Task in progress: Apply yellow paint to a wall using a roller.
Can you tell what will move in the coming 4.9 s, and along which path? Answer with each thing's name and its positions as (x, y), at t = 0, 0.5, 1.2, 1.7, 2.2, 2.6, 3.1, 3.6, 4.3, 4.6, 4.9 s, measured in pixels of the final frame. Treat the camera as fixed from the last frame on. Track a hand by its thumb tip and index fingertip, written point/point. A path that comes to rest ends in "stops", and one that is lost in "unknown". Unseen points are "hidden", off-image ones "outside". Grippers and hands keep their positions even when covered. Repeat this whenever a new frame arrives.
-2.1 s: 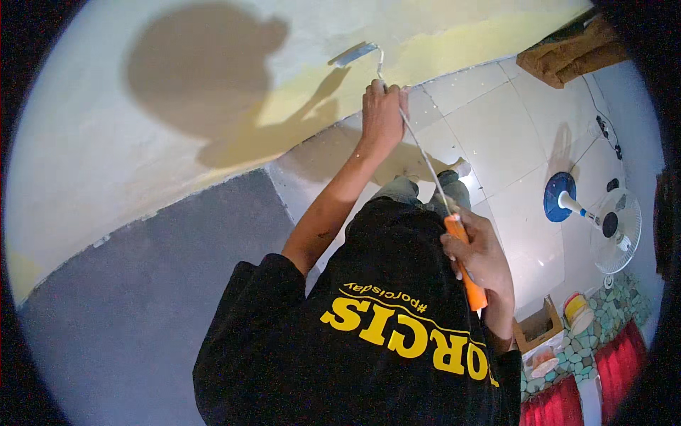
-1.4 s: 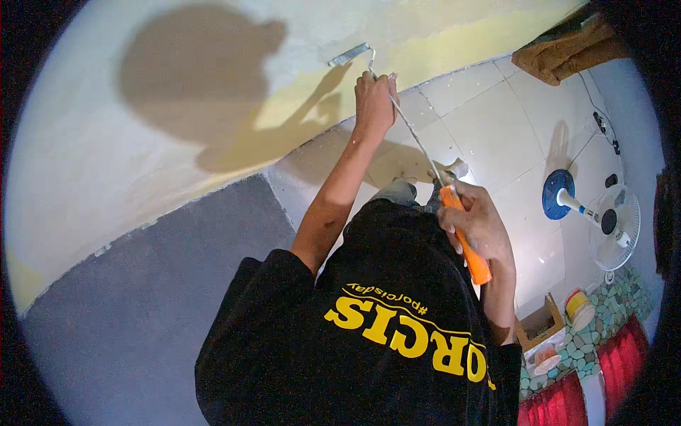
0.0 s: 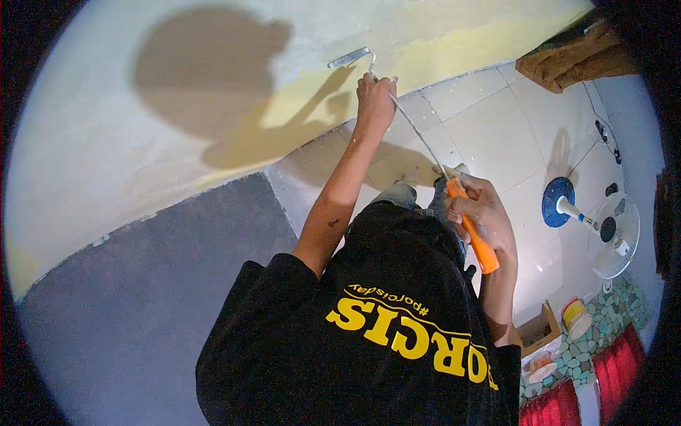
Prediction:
paint roller with orange handle: (428, 148) (423, 153) (415, 159) (407, 151) (403, 152) (429, 145) (426, 142) (416, 148) (420, 151) (424, 159) (423, 149)
left hand: (396, 84)/(389, 90) (388, 81)/(384, 86) (376, 96)/(373, 100) (371, 96)/(369, 105) (372, 99)/(369, 106) (402, 89)/(395, 93) (399, 81)/(389, 88) (396, 82)/(387, 89) (402, 84)/(393, 91) (401, 78)/(392, 85) (403, 78)/(394, 85)
right hand: (452, 208)/(447, 197) (440, 214)/(440, 209) (448, 227)/(437, 205) (432, 218)/(431, 211) (427, 211)/(416, 190) (445, 203)/(435, 182) (439, 199)/(438, 191) (426, 211)/(424, 201) (422, 213)/(424, 206) (427, 232)/(430, 223) (431, 222)/(432, 214)

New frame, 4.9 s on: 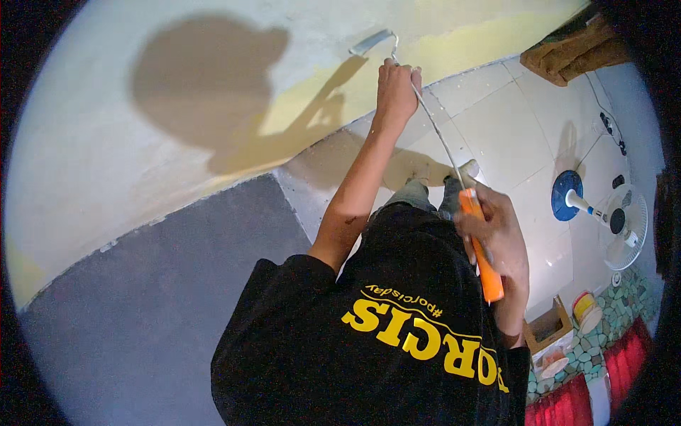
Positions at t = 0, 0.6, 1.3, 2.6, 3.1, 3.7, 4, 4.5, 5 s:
paint roller with orange handle: (444, 144) (448, 152) (431, 169) (418, 163) (414, 169) (419, 170) (397, 171) (400, 159) (400, 166)
left hand: (419, 73)/(410, 81) (413, 69)/(405, 74) (401, 110)/(397, 116) (386, 96)/(380, 101) (375, 98)/(371, 101) (385, 112)/(377, 112) (362, 113)/(353, 114) (369, 113)/(352, 115) (374, 116)/(357, 117)
right hand: (458, 217)/(459, 209) (462, 237)/(460, 220) (452, 230)/(445, 209) (439, 232)/(426, 197) (441, 222)/(412, 189) (441, 234)/(428, 207) (425, 232)/(420, 222) (435, 222)/(428, 209) (426, 225)/(423, 215)

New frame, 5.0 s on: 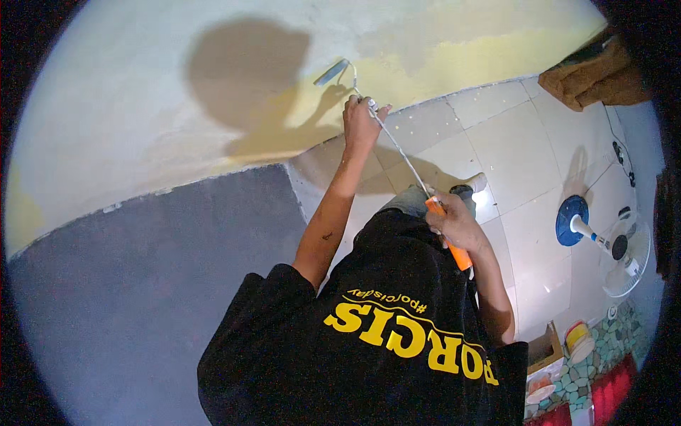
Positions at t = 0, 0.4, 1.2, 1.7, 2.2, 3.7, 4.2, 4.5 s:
paint roller with orange handle: (405, 159) (403, 158) (383, 159) (375, 159) (370, 163) (365, 165) (375, 163) (374, 159)
left hand: (386, 110)/(369, 110) (380, 100)/(365, 105) (367, 94)/(356, 101) (365, 95)/(353, 101) (361, 94)/(350, 98) (346, 97)/(338, 95) (361, 102)/(344, 96) (366, 100)/(348, 92)
right hand: (425, 216)/(423, 208) (418, 211)/(412, 204) (390, 220)/(394, 215) (380, 222)/(383, 216) (373, 230)/(374, 218) (373, 230)/(375, 222) (384, 228)/(385, 216) (380, 225)/(383, 216)

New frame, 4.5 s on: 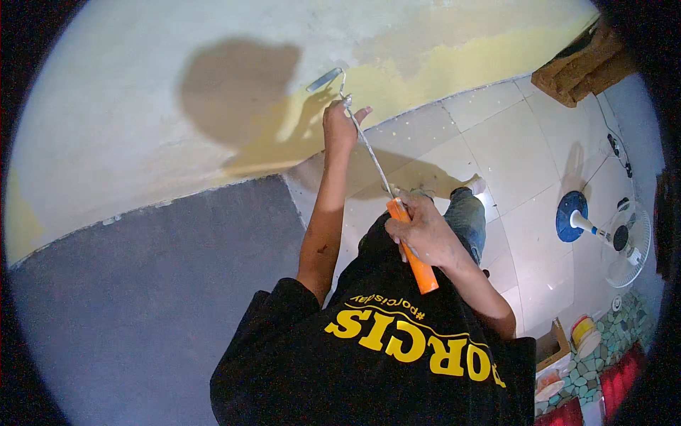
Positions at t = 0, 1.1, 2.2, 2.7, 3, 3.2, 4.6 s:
paint roller with orange handle: (378, 165) (391, 163) (408, 158) (411, 163) (413, 168) (409, 162) (380, 186)
left hand: (366, 107)/(348, 99) (383, 107)/(363, 99) (395, 104)/(371, 87) (396, 100)/(369, 82) (392, 96)/(365, 77) (393, 99)/(370, 81) (375, 131)/(356, 114)
right hand: (388, 230)/(391, 221) (398, 217)/(401, 208) (419, 217)/(418, 206) (420, 228)/(420, 218) (426, 240)/(426, 230) (421, 226)/(422, 219) (382, 247)/(383, 239)

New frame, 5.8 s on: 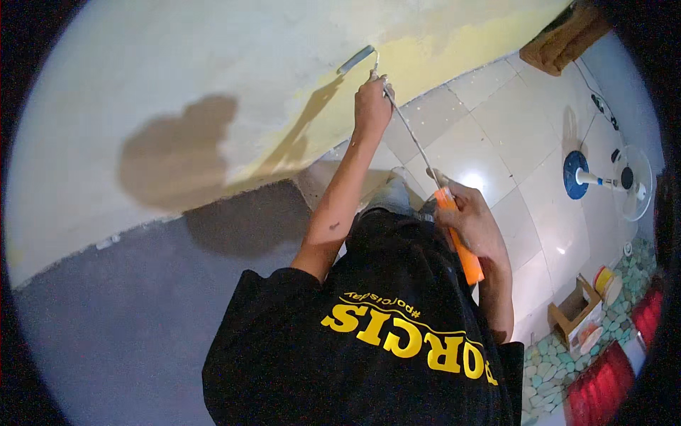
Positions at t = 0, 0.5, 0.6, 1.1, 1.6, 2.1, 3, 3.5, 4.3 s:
paint roller with orange handle: (421, 150) (435, 141) (437, 142) (445, 141) (434, 144) (427, 146) (460, 127) (463, 126) (445, 135)
left hand: (390, 91)/(382, 79) (389, 87)/(386, 81) (390, 87)/(387, 82) (389, 87)/(383, 82) (386, 89)/(382, 83) (381, 91)/(376, 85) (403, 85)/(396, 79) stops
right hand: (435, 214)/(432, 206) (467, 203)/(453, 186) (471, 199)/(456, 183) (479, 194)/(477, 190) (467, 198)/(468, 194) (459, 196)/(455, 189) (507, 180)/(496, 173) (505, 177)/(494, 166) (481, 191)/(481, 190)

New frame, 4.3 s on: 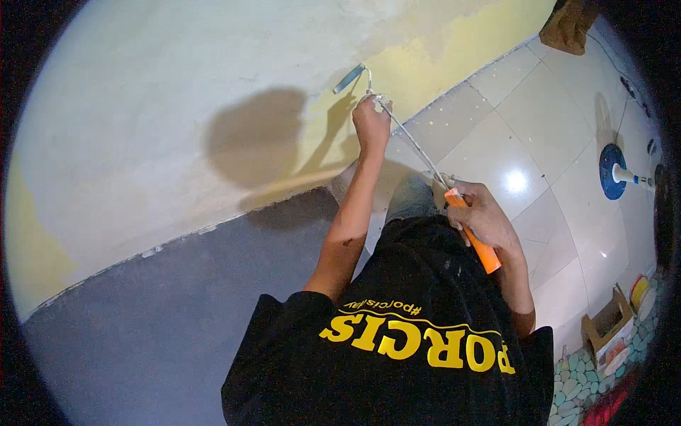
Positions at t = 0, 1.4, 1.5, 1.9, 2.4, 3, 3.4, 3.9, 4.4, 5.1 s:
paint roller with orange handle: (422, 154) (420, 155) (421, 156) (420, 162) (422, 160) (433, 162) (432, 162) (432, 164) (431, 163) (393, 178)
left hand: (386, 106)/(378, 99) (380, 103)/(376, 98) (380, 104)/(376, 98) (378, 103)/(376, 97) (387, 112)/(376, 90) (370, 180)/(350, 158) (371, 196)/(352, 176) (368, 194)/(351, 176) (371, 193)/(354, 175) (389, 150)/(345, 132)
right hand: (448, 217)/(450, 215) (441, 217)/(446, 217) (440, 216)/(443, 216) (441, 225)/(444, 221) (438, 223)/(440, 222) (449, 217)/(451, 215) (449, 217)/(451, 213) (443, 223)/(440, 215) (443, 217)/(443, 215) (408, 233)/(402, 220)

